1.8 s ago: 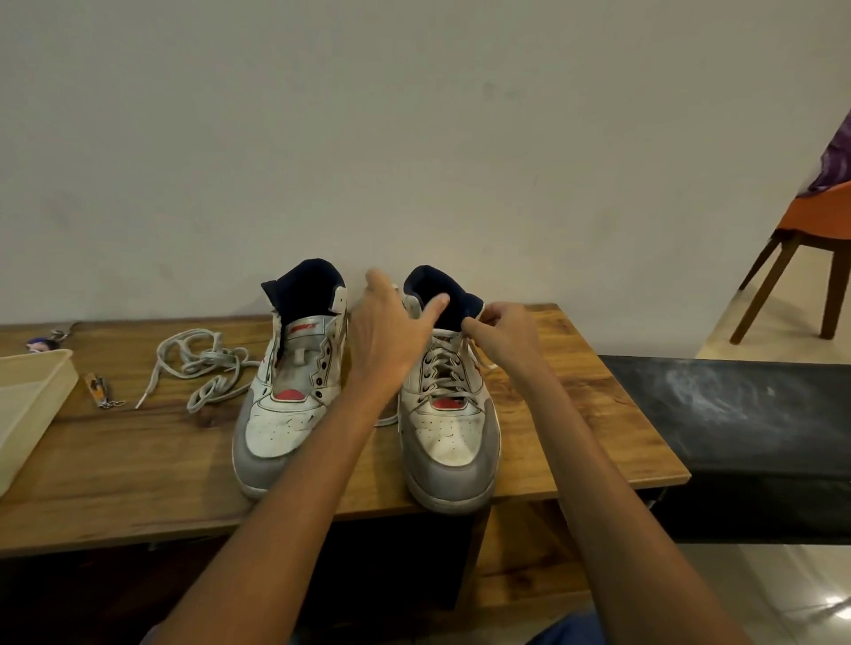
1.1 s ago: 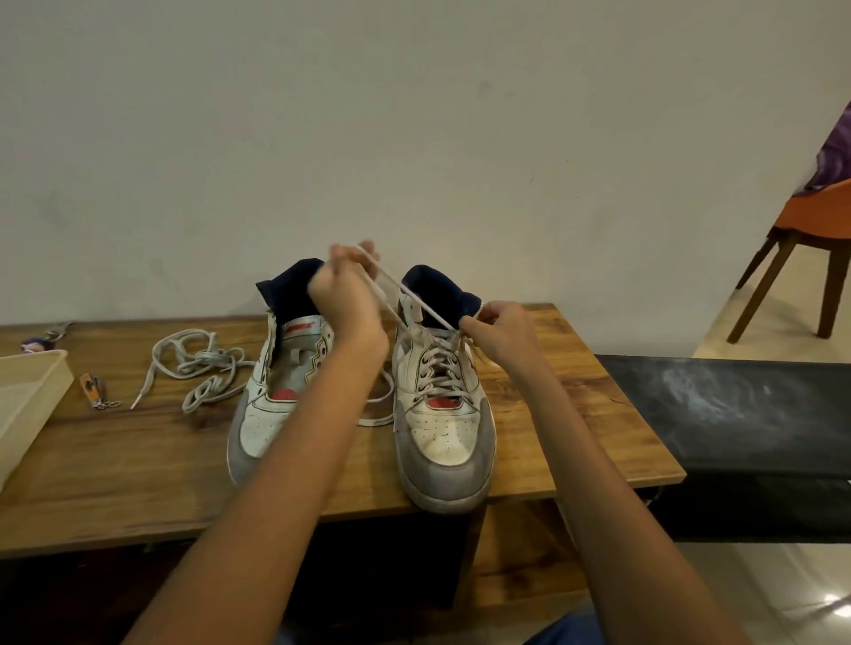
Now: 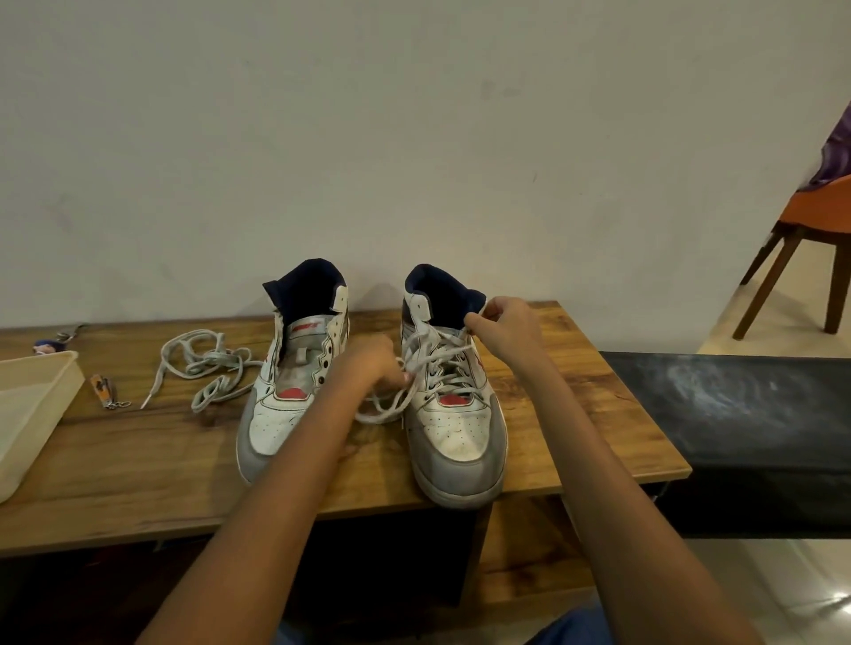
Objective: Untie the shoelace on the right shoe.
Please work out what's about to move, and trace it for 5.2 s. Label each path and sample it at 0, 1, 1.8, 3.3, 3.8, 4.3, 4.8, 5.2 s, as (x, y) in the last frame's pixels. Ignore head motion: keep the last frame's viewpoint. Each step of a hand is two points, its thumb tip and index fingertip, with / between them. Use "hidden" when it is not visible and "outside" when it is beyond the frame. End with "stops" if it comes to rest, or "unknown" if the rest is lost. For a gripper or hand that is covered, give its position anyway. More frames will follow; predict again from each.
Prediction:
white shoelace: (425, 371) (429, 378) (427, 365) (464, 353) (448, 371) (461, 369) stops
left hand: (405, 381)/(389, 384) (433, 302)/(429, 285) (426, 308)/(422, 301) (429, 308)/(428, 301) (431, 304)/(430, 295) (470, 333)/(464, 320) (457, 306)/(439, 297) (463, 340)/(458, 330)
right hand: (466, 314)/(474, 322) (432, 323)/(439, 296) (445, 304)/(454, 285) (577, 239)/(578, 212) (439, 321)/(465, 326) (473, 333)/(466, 331) (466, 330)/(466, 323) (464, 331)/(465, 322)

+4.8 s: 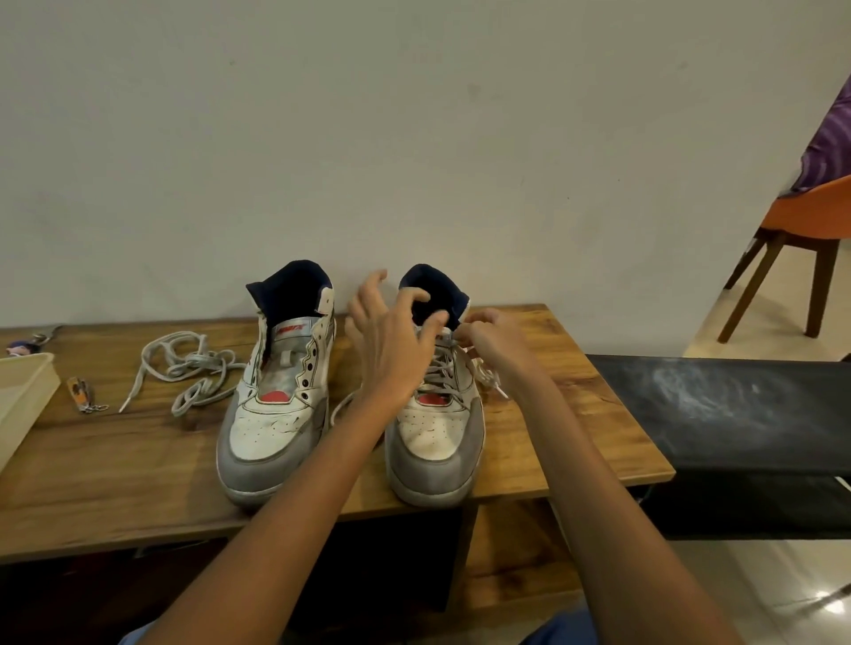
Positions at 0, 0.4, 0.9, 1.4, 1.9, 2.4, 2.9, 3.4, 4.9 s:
white and grey high-top sneaker: (435, 398) (434, 398) (426, 396) (424, 396) (427, 396) (428, 396) (427, 396) (430, 399) (456, 395)
white shoelace: (440, 370) (445, 367) (430, 368) (420, 368) (402, 347) (431, 368) (432, 373) (427, 357) (417, 378)
left hand: (443, 308)/(426, 299) (449, 343)/(444, 333) (432, 300)/(407, 314) (421, 284)/(406, 256) (317, 255)/(337, 255) (433, 318)/(432, 316) (449, 337)/(442, 316) (396, 285)/(418, 294) (417, 335)/(413, 342)
right hand: (452, 333)/(453, 325) (450, 334)/(452, 324) (447, 330)/(450, 324) (447, 331)/(450, 325) (451, 332)/(451, 324) (447, 333)/(449, 326) (451, 332)/(453, 323) (452, 334)/(447, 331) (431, 342)/(423, 312)

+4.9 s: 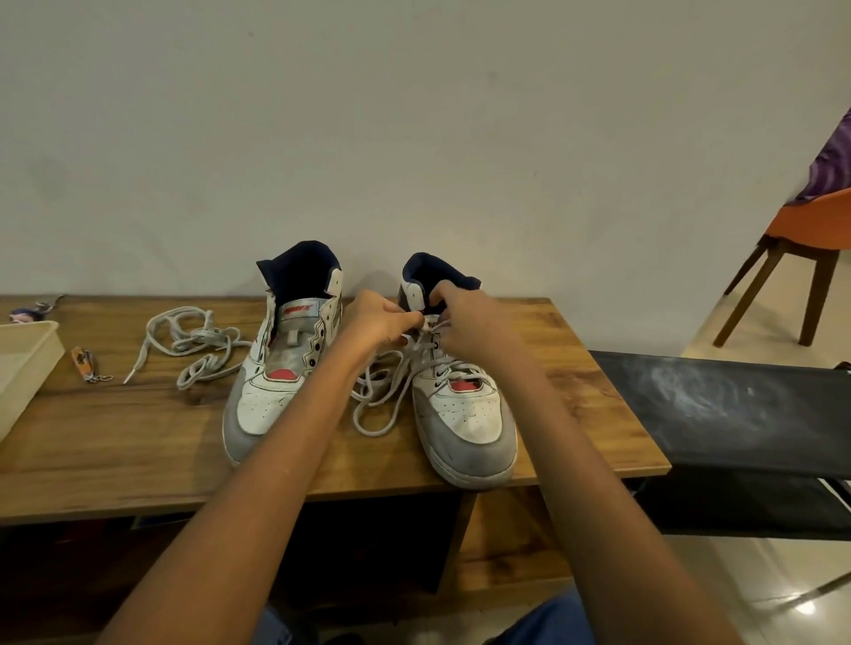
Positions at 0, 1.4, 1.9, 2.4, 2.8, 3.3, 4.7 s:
white and grey high-top sneaker: (460, 382) (458, 383) (460, 382) (460, 383) (458, 381) (460, 383) (436, 372)
white shoelace: (423, 363) (424, 359) (452, 347) (457, 351) (475, 360) (460, 364) (436, 341)
left hand: (425, 321)/(421, 328) (425, 317)/(424, 328) (427, 321)/(421, 325) (426, 322)/(421, 325) (425, 319)/(420, 320) (414, 309)/(396, 327) (362, 279)/(383, 292)
right hand: (439, 328)/(432, 299) (437, 312)/(428, 296) (567, 230)/(564, 229) (494, 264)/(477, 270) (605, 243)/(590, 244) (451, 314)/(475, 333) (475, 322)/(474, 331)

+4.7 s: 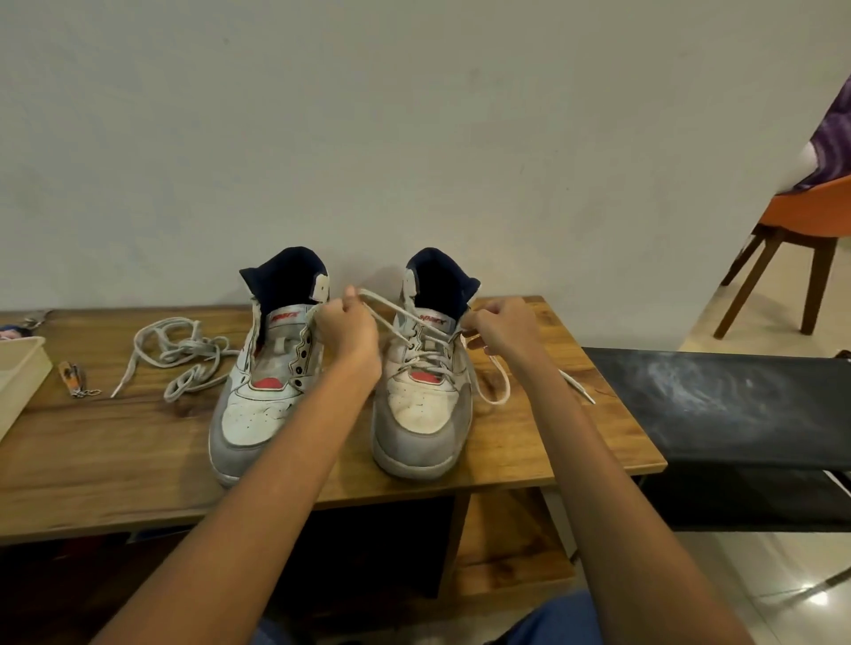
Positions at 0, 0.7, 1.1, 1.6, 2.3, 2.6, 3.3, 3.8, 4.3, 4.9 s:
white and grey high-top sneaker: (425, 375) (453, 374) (456, 375) (438, 373) (444, 377) (456, 378) stops
white shoelace: (424, 343) (420, 338) (451, 351) (414, 337) (432, 342) (410, 356) (435, 362) (433, 356) (426, 366) (438, 357)
left hand: (347, 284)/(369, 296) (348, 257)/(369, 262) (448, 308)/(438, 281) (346, 256)/(356, 248) (408, 268)/(421, 267) (358, 234)/(378, 250) (441, 312)/(421, 336) (432, 318)/(423, 330) stops
right hand: (463, 323)/(463, 332) (483, 322)/(478, 329) (483, 318)/(482, 331) (481, 322)/(480, 336) (482, 321)/(473, 334) (485, 320)/(479, 333) (454, 322)/(457, 285) (465, 316)/(483, 251) (430, 330)/(444, 291) (462, 297)/(456, 258)

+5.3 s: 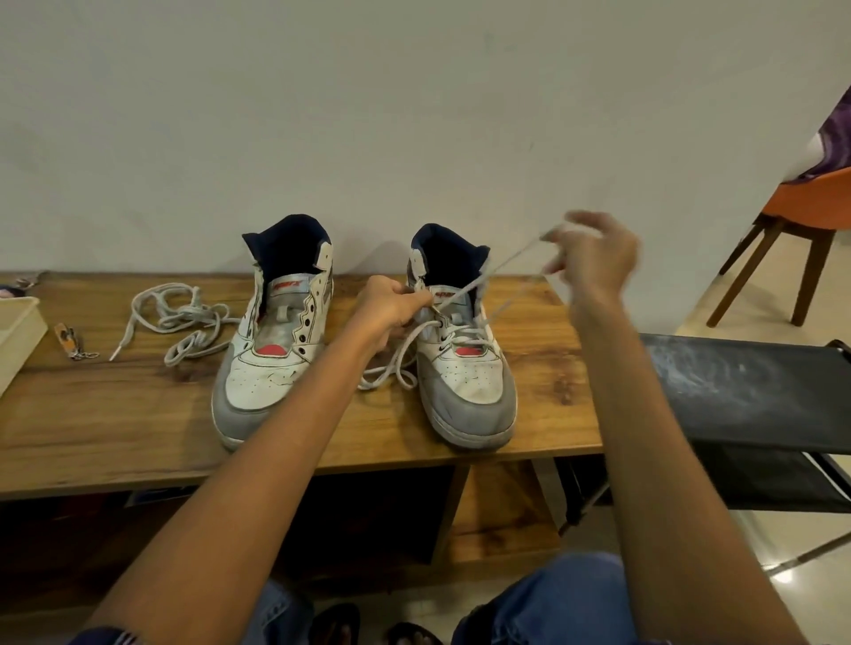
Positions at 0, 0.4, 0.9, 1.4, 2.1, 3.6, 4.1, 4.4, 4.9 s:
white and grey high-top sneaker: (464, 347) (464, 349) (463, 348) (464, 347) (465, 349) (447, 340) (453, 344) stops
white shoelace: (455, 319) (436, 334) (456, 322) (461, 323) (463, 334) (458, 327) (442, 314) (456, 327) (428, 315)
left hand: (434, 296)/(428, 300) (437, 290)/(431, 302) (438, 293)/(430, 299) (437, 297)/(432, 299) (436, 281)/(398, 260) (448, 286)/(431, 271) (387, 248)/(403, 256) (463, 285)/(455, 258) (354, 215)/(380, 228)
right hand: (551, 243)/(562, 220) (453, 299)/(437, 285) (564, 233)/(574, 201) (517, 226)/(504, 245) (505, 278)/(517, 296) (479, 309)/(486, 323) (487, 304)/(489, 319) stops

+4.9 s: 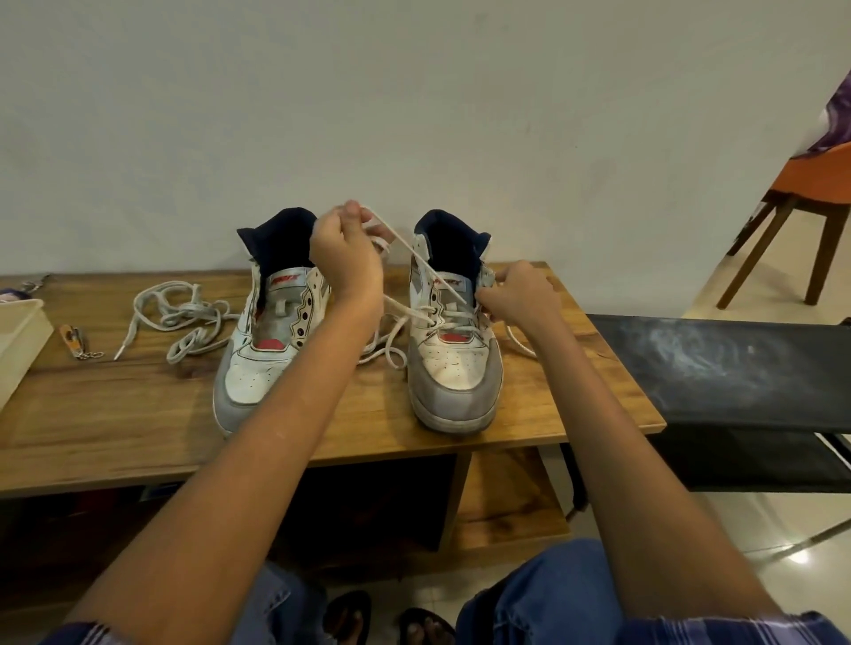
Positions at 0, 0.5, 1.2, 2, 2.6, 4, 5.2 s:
white shoelace: (425, 305) (460, 322) (459, 326) (454, 324) (427, 320) (456, 311) (464, 311)
left hand: (346, 206)/(374, 219) (463, 302)/(463, 298) (463, 308)/(450, 294) (456, 303)/(450, 301) (405, 302)/(399, 273) (429, 287)/(420, 302) (435, 285)/(431, 301)
right hand: (484, 294)/(489, 302) (476, 293)/(482, 294) (474, 295)/(483, 298) (474, 297)/(480, 298) (481, 279)/(491, 285) (541, 256)/(539, 248) (560, 237)/(535, 240)

